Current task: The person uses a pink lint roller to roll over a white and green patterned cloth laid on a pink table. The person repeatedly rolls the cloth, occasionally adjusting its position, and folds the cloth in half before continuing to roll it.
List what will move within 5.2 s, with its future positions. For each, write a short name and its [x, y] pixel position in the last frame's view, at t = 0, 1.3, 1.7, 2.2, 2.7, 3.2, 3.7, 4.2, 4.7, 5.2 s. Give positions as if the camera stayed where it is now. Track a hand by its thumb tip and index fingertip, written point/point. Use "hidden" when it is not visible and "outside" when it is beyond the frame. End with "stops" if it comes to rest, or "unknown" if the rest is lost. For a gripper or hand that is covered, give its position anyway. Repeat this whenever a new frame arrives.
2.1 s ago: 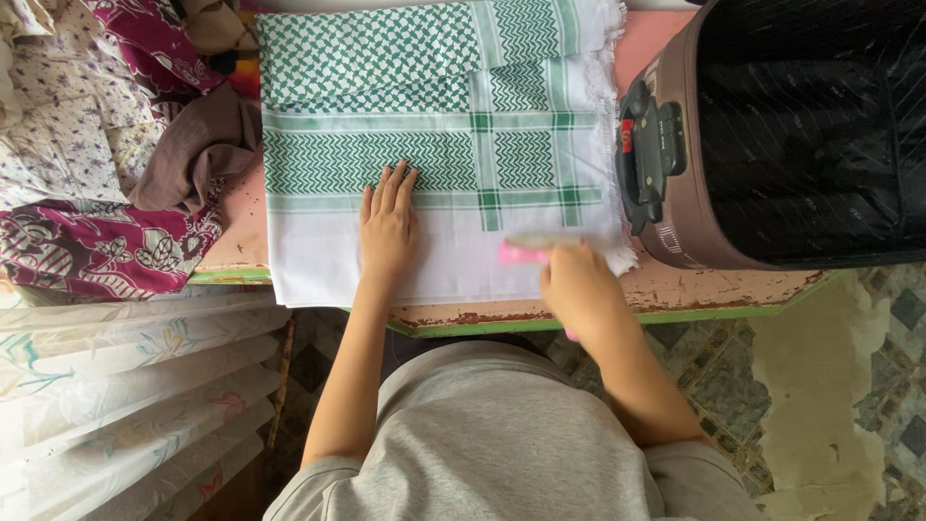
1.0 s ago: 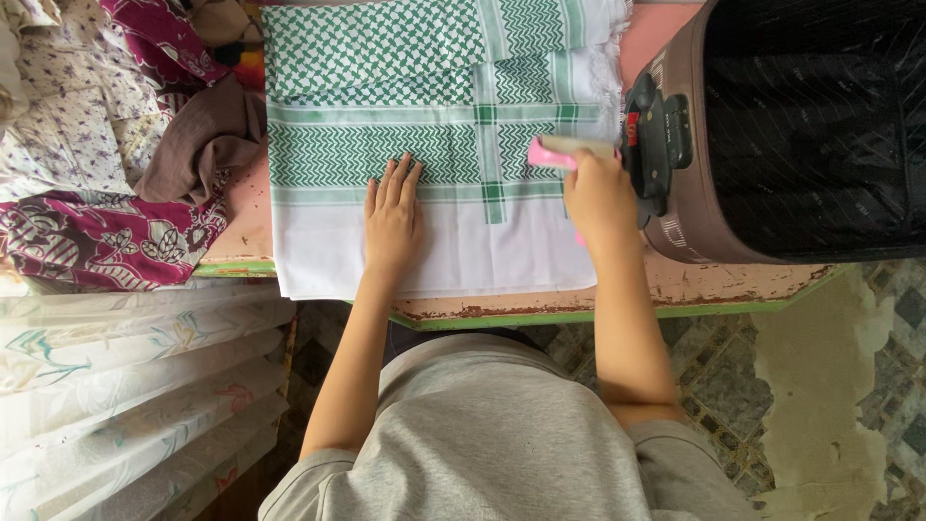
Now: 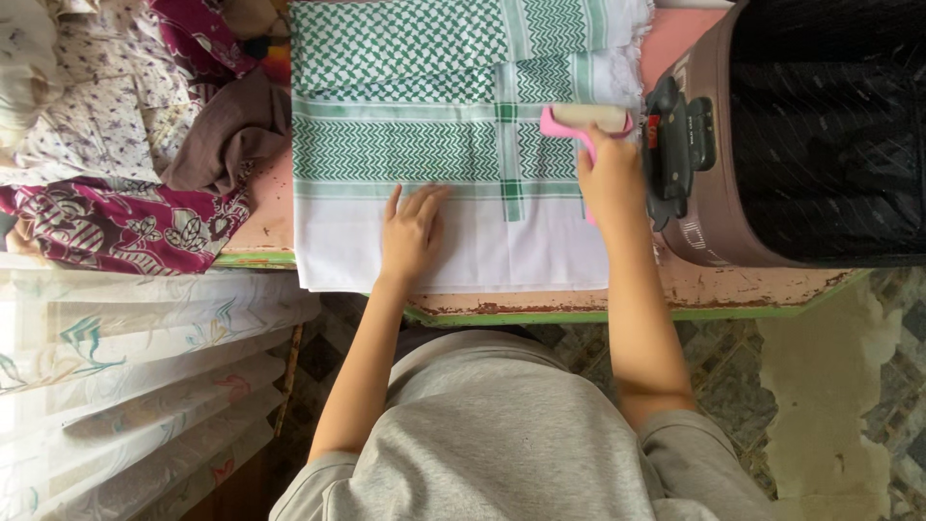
pink lint roller: [586, 129] [333, 260] [500, 238] [464, 233] [394, 190] [523, 172] [314, 147] [562, 142] [320, 114] [489, 106]
left hand: [432, 215]/[445, 192] [278, 280]/[275, 281] [323, 264]/[314, 228] [295, 252]/[298, 242] [291, 193]/[265, 150] [295, 190]/[265, 152] [290, 195]/[255, 158] [288, 193]/[255, 155] [291, 197]/[264, 159] [286, 195]/[266, 156]
right hand: [581, 151]/[588, 122] [341, 261]/[370, 262] [507, 240]/[530, 241] [479, 236]/[490, 236] [401, 190]/[420, 187] [533, 171]/[551, 178] [321, 147]/[348, 148] [562, 143]/[588, 139] [326, 113]/[350, 117] [493, 105]/[517, 98]

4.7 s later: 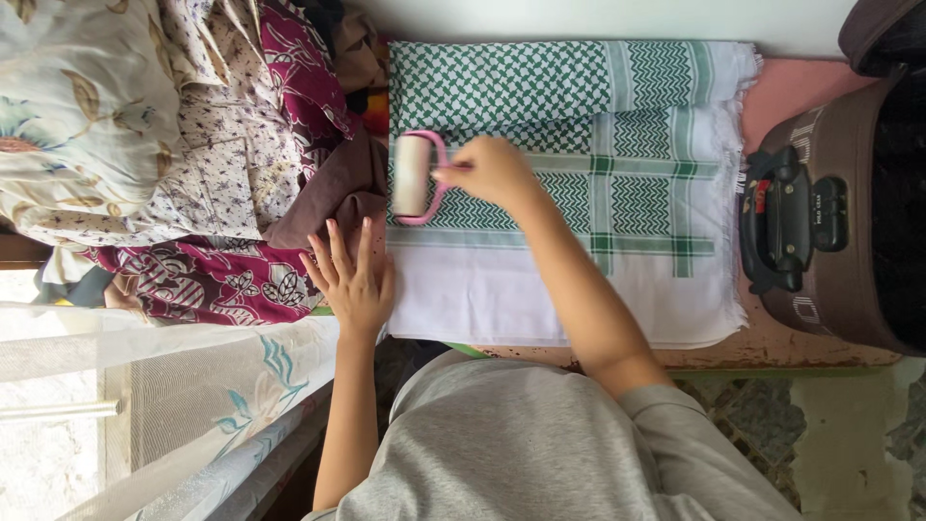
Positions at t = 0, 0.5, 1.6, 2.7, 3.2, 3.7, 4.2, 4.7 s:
pink lint roller: [427, 177] [593, 175] [508, 236] [578, 307] [640, 333] [631, 178] [656, 315] [677, 244]
left hand: [387, 256]/[367, 220] [384, 256]/[370, 218] [372, 281]/[372, 223] [437, 304]/[431, 266] [568, 286]/[586, 251] [570, 275]/[576, 235] stops
right hand: [435, 178]/[455, 179] [600, 177]/[623, 171] [516, 244]/[539, 251] [595, 320]/[612, 328] [660, 372]/[660, 343] [634, 215]/[650, 188] [673, 346]/[656, 324] [688, 279]/[698, 251]

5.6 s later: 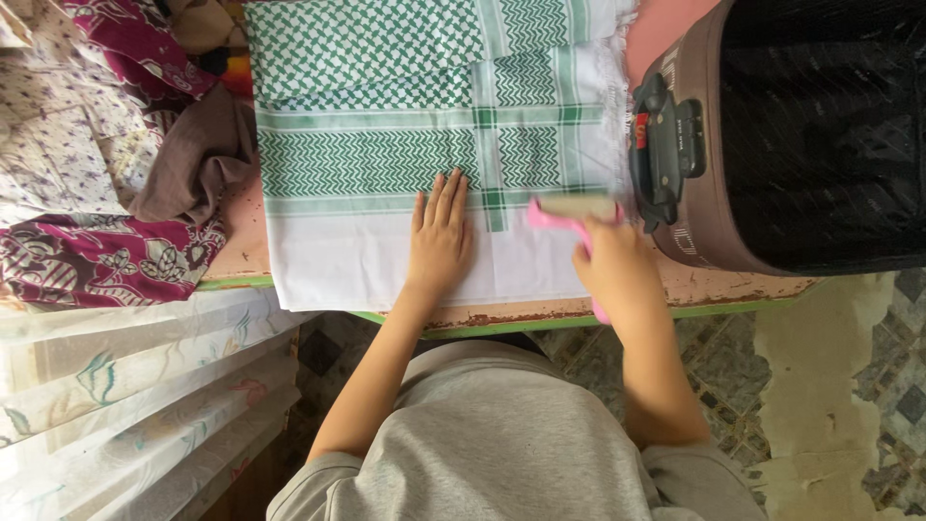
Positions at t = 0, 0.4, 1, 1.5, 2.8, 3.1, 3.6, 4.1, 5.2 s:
pink lint roller: [576, 217] [578, 232] [635, 16] [641, 25] stops
white and green patterned cloth: [446, 153] [446, 153] [446, 153] [446, 153] [446, 208] [440, 199] [449, 174] [443, 140] [432, 161]
left hand: [466, 223]/[461, 178] [476, 225]/[468, 174] [347, 149]/[314, 110] [324, 166]/[288, 135] [287, 294]/[262, 312] [364, 201]/[362, 187] [373, 122]/[358, 111] [323, 34]/outside [288, 250]/[264, 250]
right hand: [581, 248]/[579, 229] [588, 242]/[580, 218] [598, 48]/[630, 5] [582, 120]/[597, 76] [594, 252]/[637, 223] [535, 177]/[538, 153] [528, 88]/[547, 53] [538, 13]/outside [553, 136]/[568, 113]

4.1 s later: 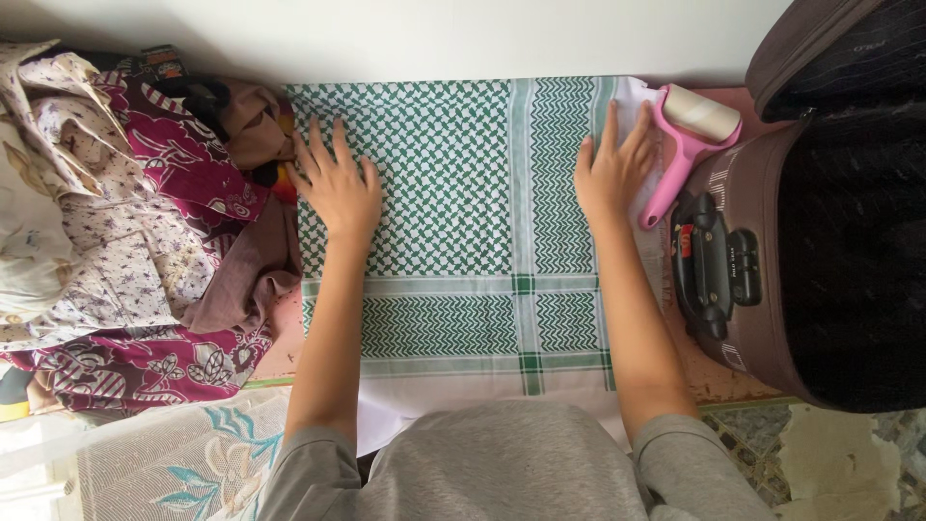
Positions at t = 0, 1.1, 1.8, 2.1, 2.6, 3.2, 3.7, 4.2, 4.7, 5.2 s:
white and green patterned cloth: [482, 258] [470, 282] [471, 307] [472, 306] [463, 356] [469, 252] [463, 250] [466, 267] stops
left hand: [361, 157]/[335, 119] [324, 383]/[298, 381] [323, 443]/[331, 438] [311, 439]/[321, 425] [224, 506]/[251, 472] [279, 255]/[281, 221] [299, 305]/[272, 301] [307, 347]/[291, 357] [289, 291]/[284, 308] [287, 289]/[273, 296]
right hand: [585, 138]/[614, 100] [600, 270]/[617, 248] [620, 394]/[653, 365] [660, 412]/[641, 387] [678, 404]/[685, 398] [633, 288]/[632, 281] [597, 303]/[619, 281] [627, 251]/[638, 244] [626, 219]/[633, 216] [608, 225]/[651, 200]

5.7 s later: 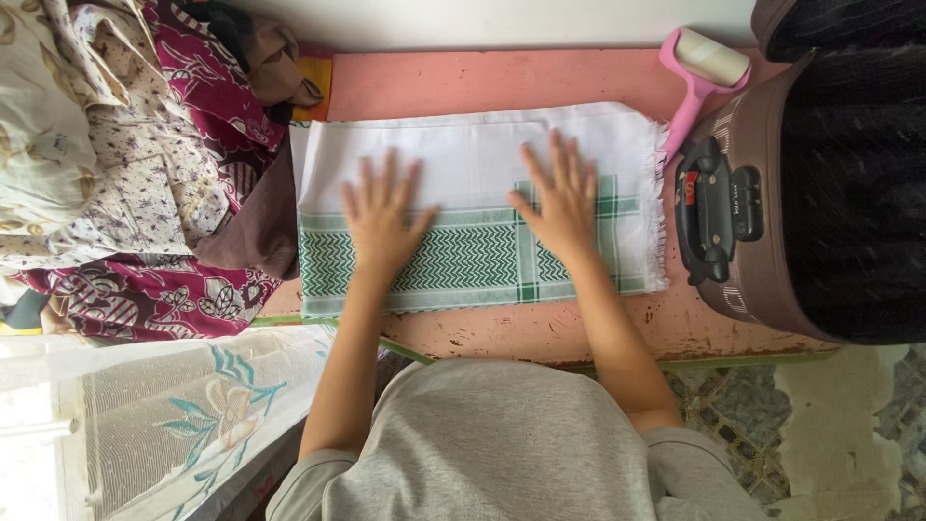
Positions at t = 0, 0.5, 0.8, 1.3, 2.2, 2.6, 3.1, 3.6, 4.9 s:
pink lint roller: [700, 80] [700, 80] [700, 80] [700, 80] [700, 80] [700, 80] [700, 80] [697, 78] [520, 148]
left hand: [430, 206]/[410, 161] [389, 180]/[353, 151] [455, 176]/[437, 135] [336, 188]/[301, 152] [310, 331]/[294, 309] [306, 325]/[294, 330] [472, 269]/[461, 240] unknown
right hand: [511, 191]/[527, 143] [546, 162]/[573, 124] [471, 175]/[482, 129] [589, 161]/[618, 119] [622, 301]/[631, 268] [569, 310]/[575, 292] [637, 199]/[652, 170] [670, 114]/[699, 70] [516, 198]/[529, 157]

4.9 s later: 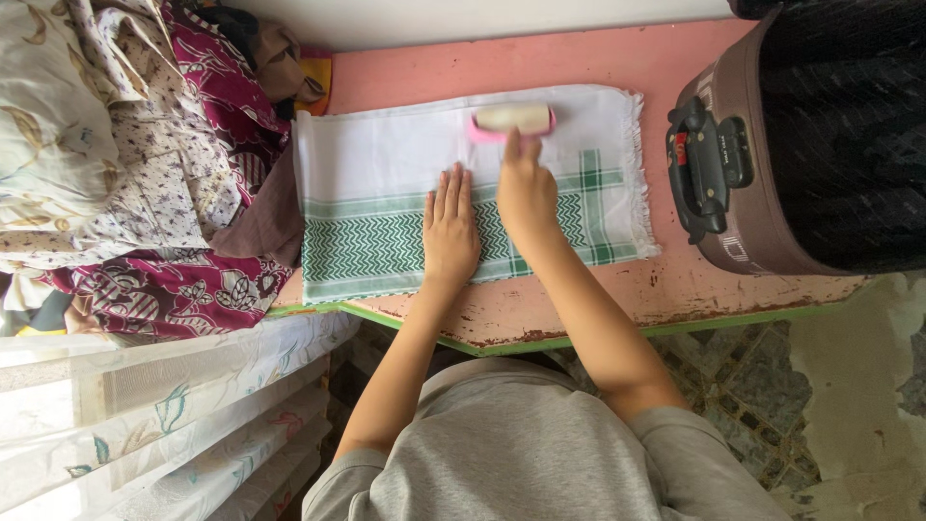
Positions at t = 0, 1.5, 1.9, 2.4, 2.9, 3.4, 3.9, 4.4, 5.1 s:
pink lint roller: [512, 129] [581, 220] [590, 134] [600, 182] [611, 231] [539, 239] [316, 264] [522, 249] [379, 261]
left hand: [464, 215]/[463, 170] [489, 217]/[481, 173] [485, 219]/[476, 175] [485, 217]/[476, 173] [482, 221]/[475, 184] [292, 283]/[265, 272] [279, 284]/[271, 294] [281, 288]/[275, 297] [305, 288]/[298, 263]
right hand: [509, 168]/[518, 126] [587, 239]/[594, 216] [586, 166]/[596, 129] [598, 213]/[607, 175] [623, 244]/[628, 221] [552, 239]/[566, 233] [330, 265]/[359, 262] [531, 248]/[558, 255] [392, 263]/[417, 264]

